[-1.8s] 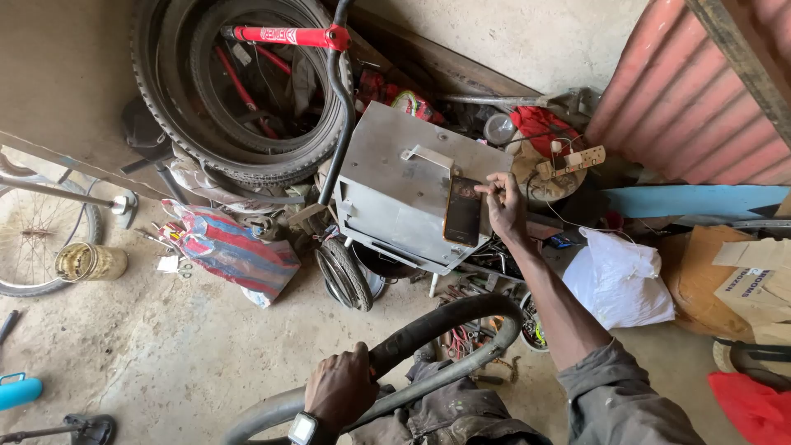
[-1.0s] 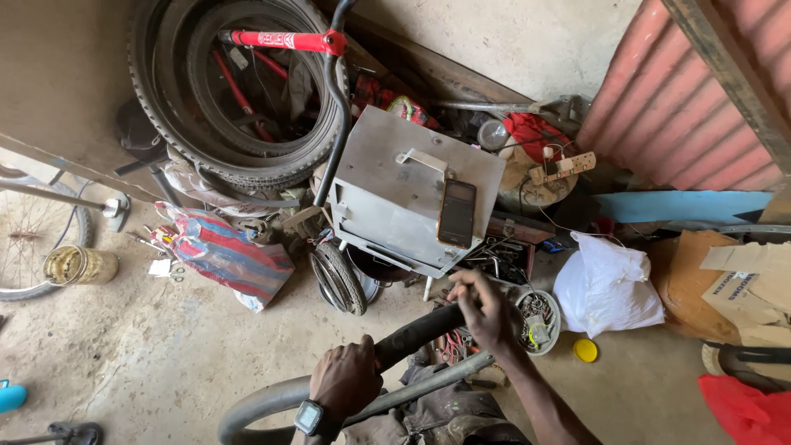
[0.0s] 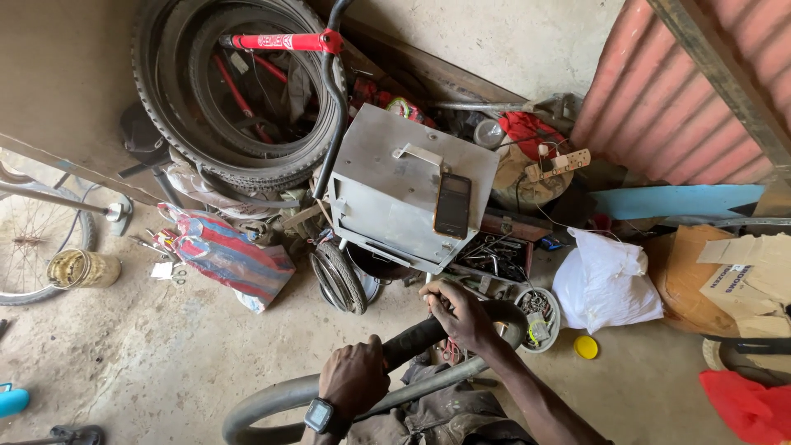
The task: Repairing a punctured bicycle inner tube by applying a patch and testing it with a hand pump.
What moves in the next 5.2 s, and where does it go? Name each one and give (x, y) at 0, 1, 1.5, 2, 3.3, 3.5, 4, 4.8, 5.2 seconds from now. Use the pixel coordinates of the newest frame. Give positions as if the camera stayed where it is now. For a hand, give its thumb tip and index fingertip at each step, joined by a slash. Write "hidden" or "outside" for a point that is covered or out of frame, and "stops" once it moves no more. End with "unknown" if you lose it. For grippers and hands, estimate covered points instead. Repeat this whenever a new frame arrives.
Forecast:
black bicycle inner tube: (418, 339) (351, 361) (389, 374) (431, 368) (428, 337) (427, 337) (427, 336) (411, 352) (344, 428)
left hand: (372, 366)/(373, 362) (306, 405)/(304, 405) (337, 411)/(335, 403) (381, 396)/(375, 389) (381, 375)/(378, 362) (380, 374)/(378, 360) (382, 372)/(379, 361) (370, 394)/(367, 385) outside
right hand: (430, 301)/(423, 294) (369, 326)/(367, 319) (416, 314)/(406, 307) (464, 308)/(456, 308) (451, 287)/(452, 287) (451, 287)/(455, 288) (448, 289)/(453, 291) (423, 298)/(430, 296) (349, 368)/(351, 366)

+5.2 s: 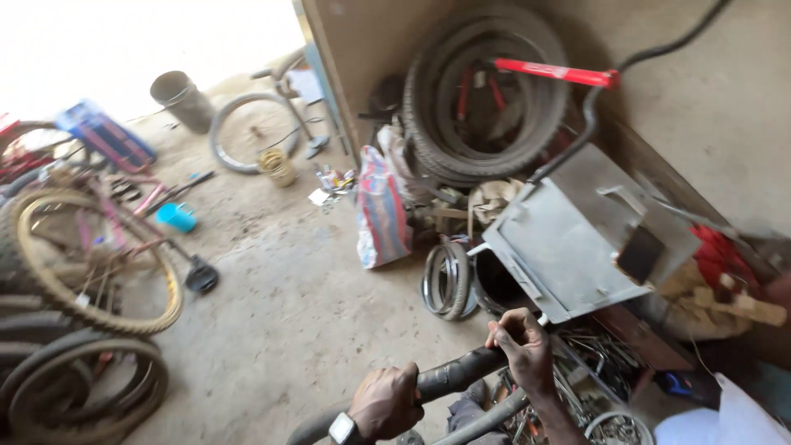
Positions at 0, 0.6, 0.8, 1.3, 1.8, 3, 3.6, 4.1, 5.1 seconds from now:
black bicycle inner tube: (460, 372) (347, 418) (333, 423) (338, 413) (319, 380) (186, 308) (109, 226) (95, 181) (179, 121)
left hand: (409, 405)/(407, 392) outside outside outside (287, 442)/(283, 433) (183, 343)/(183, 342) (134, 254)/(132, 256) (130, 203)/(128, 204) (181, 136)/(181, 138)
right hand: (494, 329)/(498, 328) (381, 354)/(384, 347) (367, 364)/(369, 365) (368, 369)/(375, 365) (374, 364)/(362, 355) (295, 298)/(290, 299) (230, 228)/(225, 231) (198, 168)/(197, 172) (247, 139)/(249, 144)

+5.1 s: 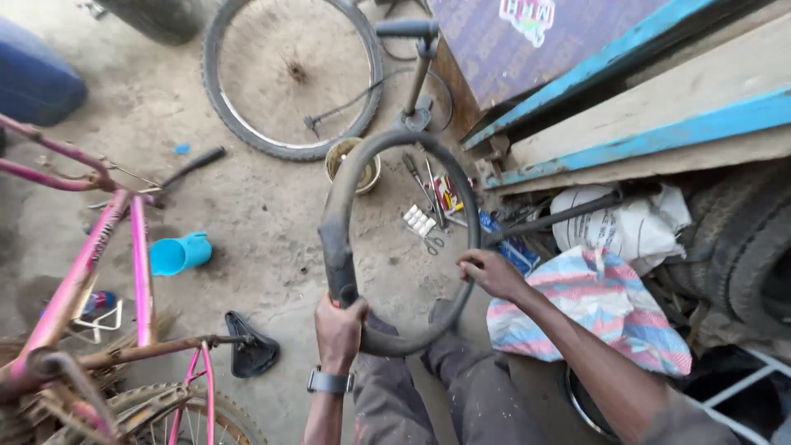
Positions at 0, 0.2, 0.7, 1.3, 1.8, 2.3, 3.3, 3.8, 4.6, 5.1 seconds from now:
black bicycle inner tube: (335, 241) (369, 210) (388, 197) (388, 198) (401, 197) (435, 214) (426, 214) (425, 214) (416, 212) (416, 214)
left hand: (362, 305)/(355, 302) (374, 262)/(366, 258) (379, 231)/(376, 228) (382, 233)/(379, 229) (394, 234)/(394, 231) (420, 256)/(424, 245) (417, 255)/(419, 244) (416, 254)/(418, 243) (406, 252)/(407, 239) (405, 253)/(408, 242)
right hand: (466, 267)/(460, 268) (440, 250)/(435, 249) (436, 207)/(434, 202) (433, 205)/(430, 202) (427, 205)/(426, 203) (455, 225)/(453, 220) (441, 234)/(439, 227) (438, 238)/(436, 234) (433, 242)/(431, 235) (432, 244)/(430, 236)

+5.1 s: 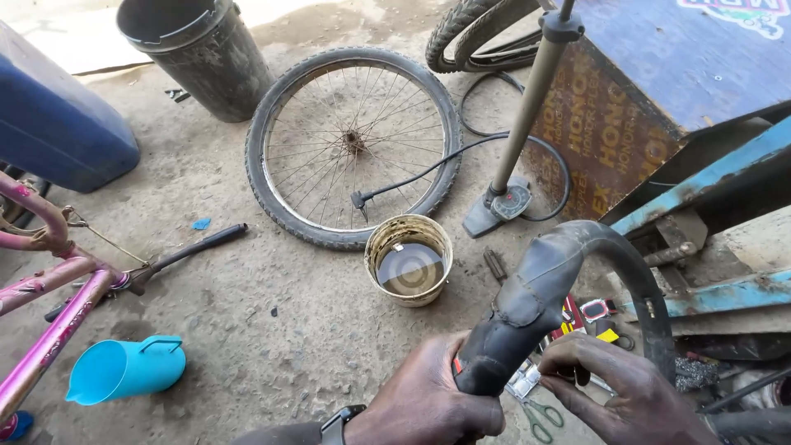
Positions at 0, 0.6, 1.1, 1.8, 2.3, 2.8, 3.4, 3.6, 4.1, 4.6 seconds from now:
black bicycle inner tube: (524, 307) (488, 260) (486, 260) (485, 260) (488, 263) (486, 264) (488, 262) (489, 263) (506, 264) (520, 282)
small black and orange tube patch: hidden hidden (549, 299) (545, 303) (539, 314) (538, 314) (538, 313) (537, 315) (551, 315) (592, 325)
left hand: (489, 420)/(498, 385) (496, 330)/(491, 334) (492, 325)/(483, 332) (490, 321)/(488, 326) (493, 327)/(488, 333) (489, 329)/(486, 332) (488, 330)/(485, 323) (490, 331)/(488, 326) (503, 325)/(495, 339) (510, 369)/(503, 346)
right hand: (550, 396)/(542, 374) (538, 303)/(540, 295) (551, 307)/(552, 297) (548, 316)/(547, 299) (549, 321)/(550, 312) (537, 327)/(533, 315) (541, 328)/(535, 315) (540, 331)/(536, 317) (552, 329)/(561, 328) (588, 333)/(587, 331)

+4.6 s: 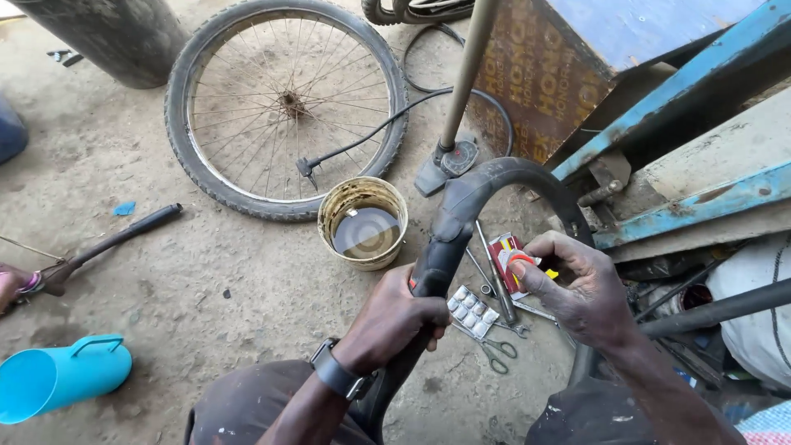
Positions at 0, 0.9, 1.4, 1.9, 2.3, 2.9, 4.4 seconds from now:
black bicycle inner tube: (450, 229) (469, 265) (474, 272) (471, 267) (475, 277) (462, 198) (464, 204)
small black and orange tube patch: (520, 262) (499, 331) (486, 334) (578, 246) (590, 259) (509, 272) (492, 274)
left hand: (446, 316)/(438, 295) (464, 379)/(470, 339) (467, 384)/(472, 352) (456, 381)/(462, 342) (456, 384)/(466, 347) (482, 267)/(467, 263) (485, 273)/(467, 257)
right hand: (517, 270)/(516, 269) (521, 344)/(501, 342) (507, 352)/(499, 352) (599, 257)/(586, 241) (604, 268)/(587, 252) (519, 269)/(520, 264) (500, 272)/(503, 268)

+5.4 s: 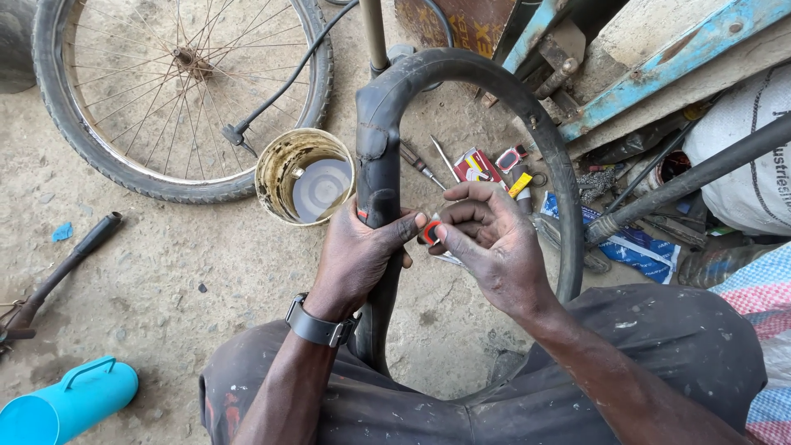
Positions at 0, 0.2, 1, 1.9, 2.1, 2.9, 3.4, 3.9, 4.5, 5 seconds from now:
black bicycle inner tube: (377, 146) (382, 147) (385, 147) (385, 149) (389, 150) (389, 152) (393, 153) (398, 155) stops
left hand: (424, 219)/(398, 209) (429, 224)/(402, 211) (426, 227)/(403, 215) (430, 230)/(404, 214) (431, 232)/(408, 216) (432, 227)/(413, 217) (429, 230)/(412, 221) (431, 231)/(418, 226) stops
right hand: (441, 230)/(451, 196) (436, 241)/(441, 195) (449, 228)/(451, 188) (448, 225)/(448, 195) (447, 225)/(450, 204) (435, 228)/(436, 226) (436, 231)/(438, 229) (439, 230)/(440, 233) (438, 225)/(439, 226) (446, 225)/(443, 227)

